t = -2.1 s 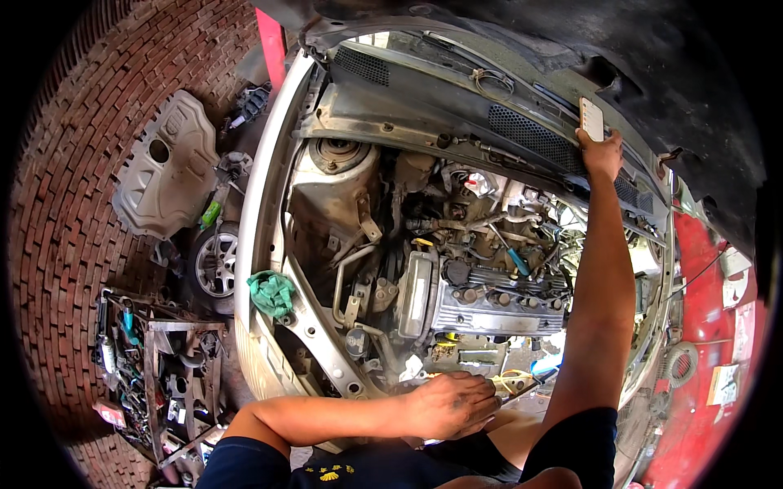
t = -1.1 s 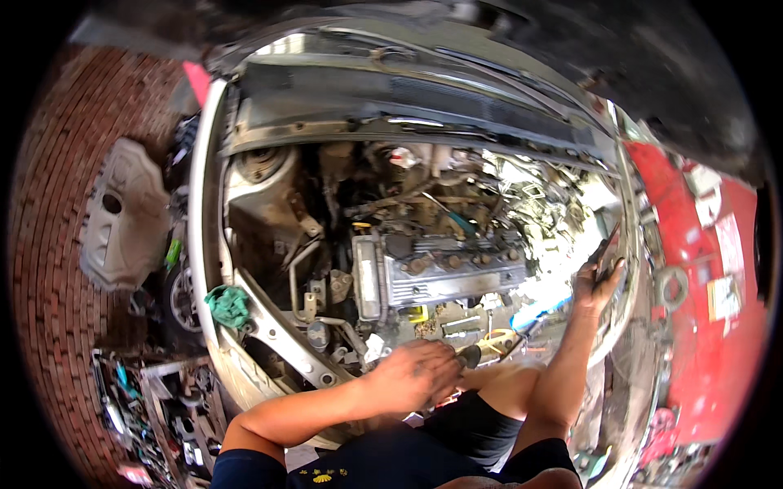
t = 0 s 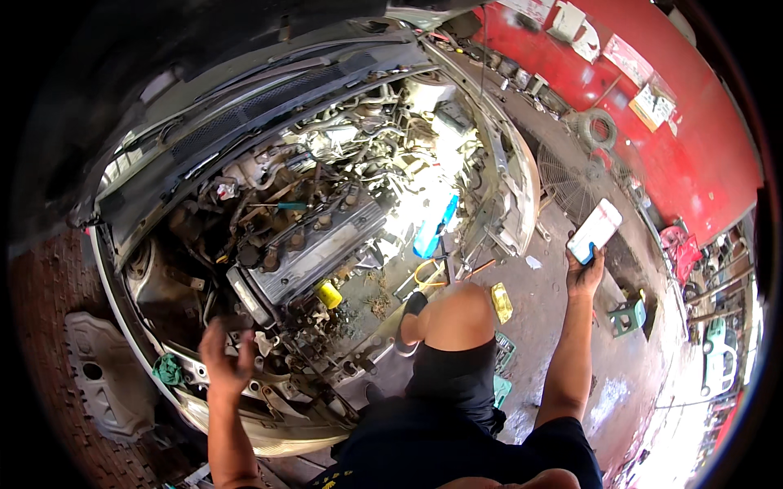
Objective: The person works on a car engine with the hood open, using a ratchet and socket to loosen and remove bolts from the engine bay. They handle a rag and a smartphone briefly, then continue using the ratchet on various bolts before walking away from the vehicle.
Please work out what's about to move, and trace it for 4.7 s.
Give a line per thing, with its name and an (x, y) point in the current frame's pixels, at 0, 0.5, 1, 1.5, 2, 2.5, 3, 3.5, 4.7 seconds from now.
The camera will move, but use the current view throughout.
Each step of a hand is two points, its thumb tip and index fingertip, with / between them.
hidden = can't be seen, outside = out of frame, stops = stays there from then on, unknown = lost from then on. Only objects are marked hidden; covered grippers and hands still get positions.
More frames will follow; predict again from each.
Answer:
smartphone: (593, 231) (597, 234) (591, 238) (584, 235) (587, 236) (591, 236) (598, 242) stops
left hand: (249, 333)/(240, 323) (182, 371)/(181, 367) (182, 375)/(187, 379) (181, 374)/(184, 379) (180, 374)/(174, 373) (178, 375)/(172, 373) (179, 374)/(180, 379) stops
right hand: (596, 246)/(594, 230) (592, 247)/(594, 238) (579, 258)/(588, 240) (565, 255)/(577, 239) (566, 247)/(579, 239) (584, 241)/(590, 235) (607, 247)/(596, 239) (614, 256)/(604, 247) (605, 251)/(596, 244)

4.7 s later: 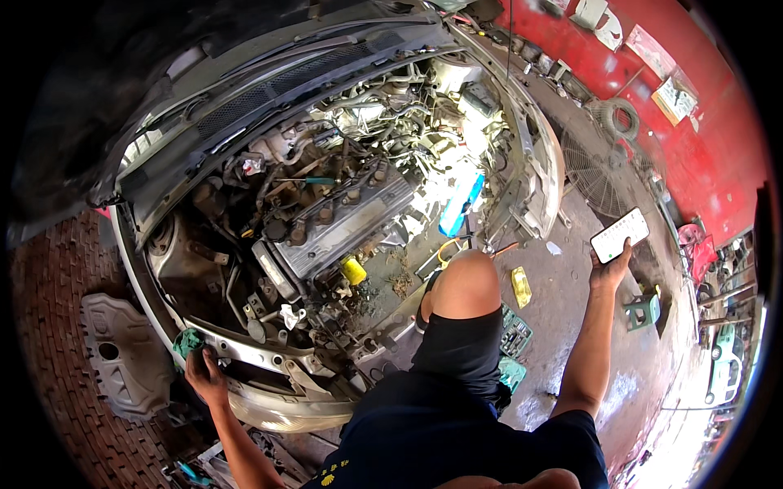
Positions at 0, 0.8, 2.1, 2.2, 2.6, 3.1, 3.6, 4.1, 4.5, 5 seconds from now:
smartphone: (619, 236) (621, 226) (617, 224) (617, 223) (614, 223) (601, 220) (586, 224) (566, 176) (554, 150) (544, 135)
right hand: (627, 239)/(620, 233) (609, 244)/(614, 231) (610, 247)/(616, 229) (610, 247)/(616, 229) (615, 241)/(614, 226) (623, 227)/(608, 207) (606, 225)/(595, 211) (586, 171)/(570, 164) (566, 138)/(555, 138) (534, 144)/(553, 141)

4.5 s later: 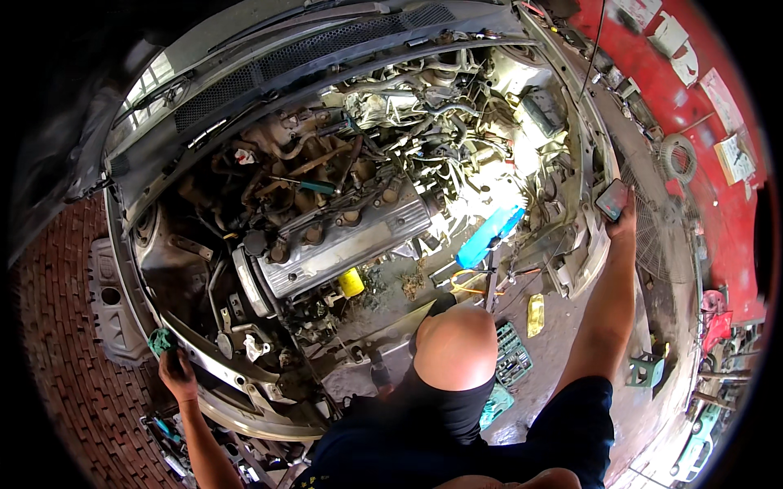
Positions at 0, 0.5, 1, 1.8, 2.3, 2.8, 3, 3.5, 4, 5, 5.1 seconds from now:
smartphone: (613, 199) (607, 175) (601, 193) (601, 193) (601, 193) (601, 193) (601, 193) (601, 193) (601, 193) (601, 193) hidden
right hand: (630, 187)/(617, 181) (592, 180)/(613, 182) (606, 193)/(625, 197) (366, 314)/(364, 292) (361, 307)/(359, 288) (343, 308)/(343, 287) (340, 310)/(340, 287) (345, 308)/(344, 286) (341, 318)/(345, 295) (348, 325)/(350, 297) (353, 319)/(353, 293)

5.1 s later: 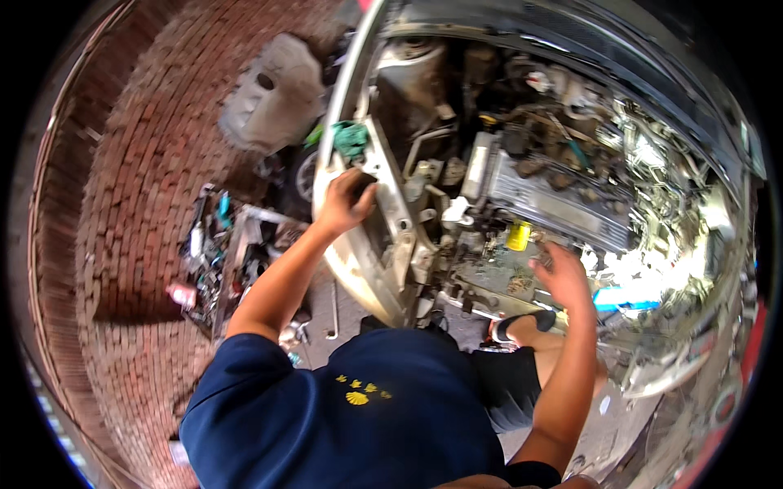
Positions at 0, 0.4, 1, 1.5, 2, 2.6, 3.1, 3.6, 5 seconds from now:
left hand: (373, 189)/(365, 188) (379, 192)/(373, 188) (374, 192)/(368, 186) (379, 194)/(373, 187) (387, 349)/(383, 349) (353, 383)/(352, 384) (326, 290)/(327, 289) (367, 192)/(367, 186) (365, 184)/(362, 183)
right hand: (534, 263)/(546, 246) (535, 250)/(543, 231) (529, 241)/(530, 225) (532, 234)/(534, 221) (544, 251)/(548, 240) (579, 247)/(585, 245) (579, 255)/(581, 255) (535, 287)/(547, 274) (476, 275)/(486, 257)

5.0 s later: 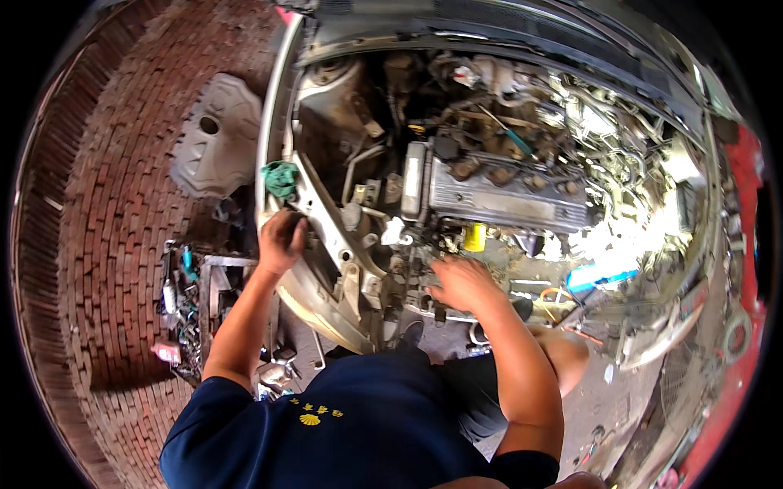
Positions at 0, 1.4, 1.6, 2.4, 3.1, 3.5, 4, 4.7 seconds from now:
right hand: (432, 290)/(440, 269) (451, 296)/(456, 276) (450, 296)/(457, 278) (497, 260)/(500, 237) (492, 256)/(498, 233) (478, 269)/(484, 250) (472, 271)/(476, 251) (437, 280)/(448, 278)

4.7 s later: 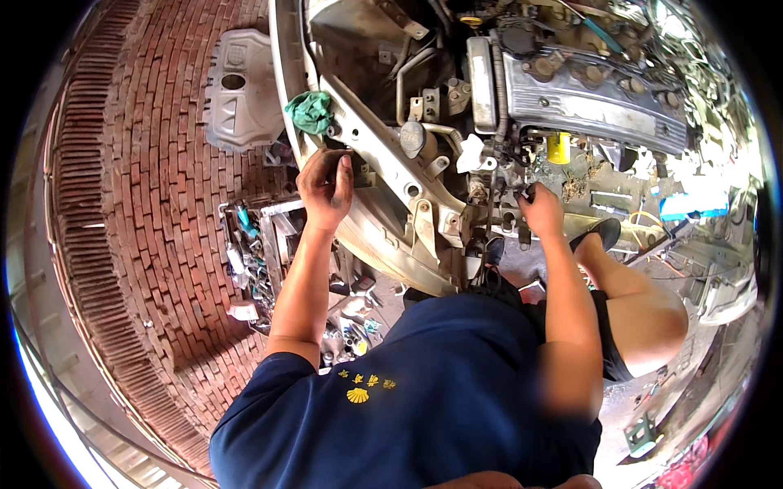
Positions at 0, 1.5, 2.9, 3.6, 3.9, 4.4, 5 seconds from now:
small metal bolt: hidden hidden hidden hidden hidden outside (675, 85)
left hand: (344, 155)/(348, 154) (355, 159)/(355, 160) (357, 162)/(353, 166) (363, 169)/(361, 164) (363, 169)/(358, 167) (362, 171)/(359, 167) (352, 159)/(350, 161)
right hand: (519, 200)/(531, 196) (518, 192)/(526, 197) (542, 187)/(559, 190) outside outside unknown

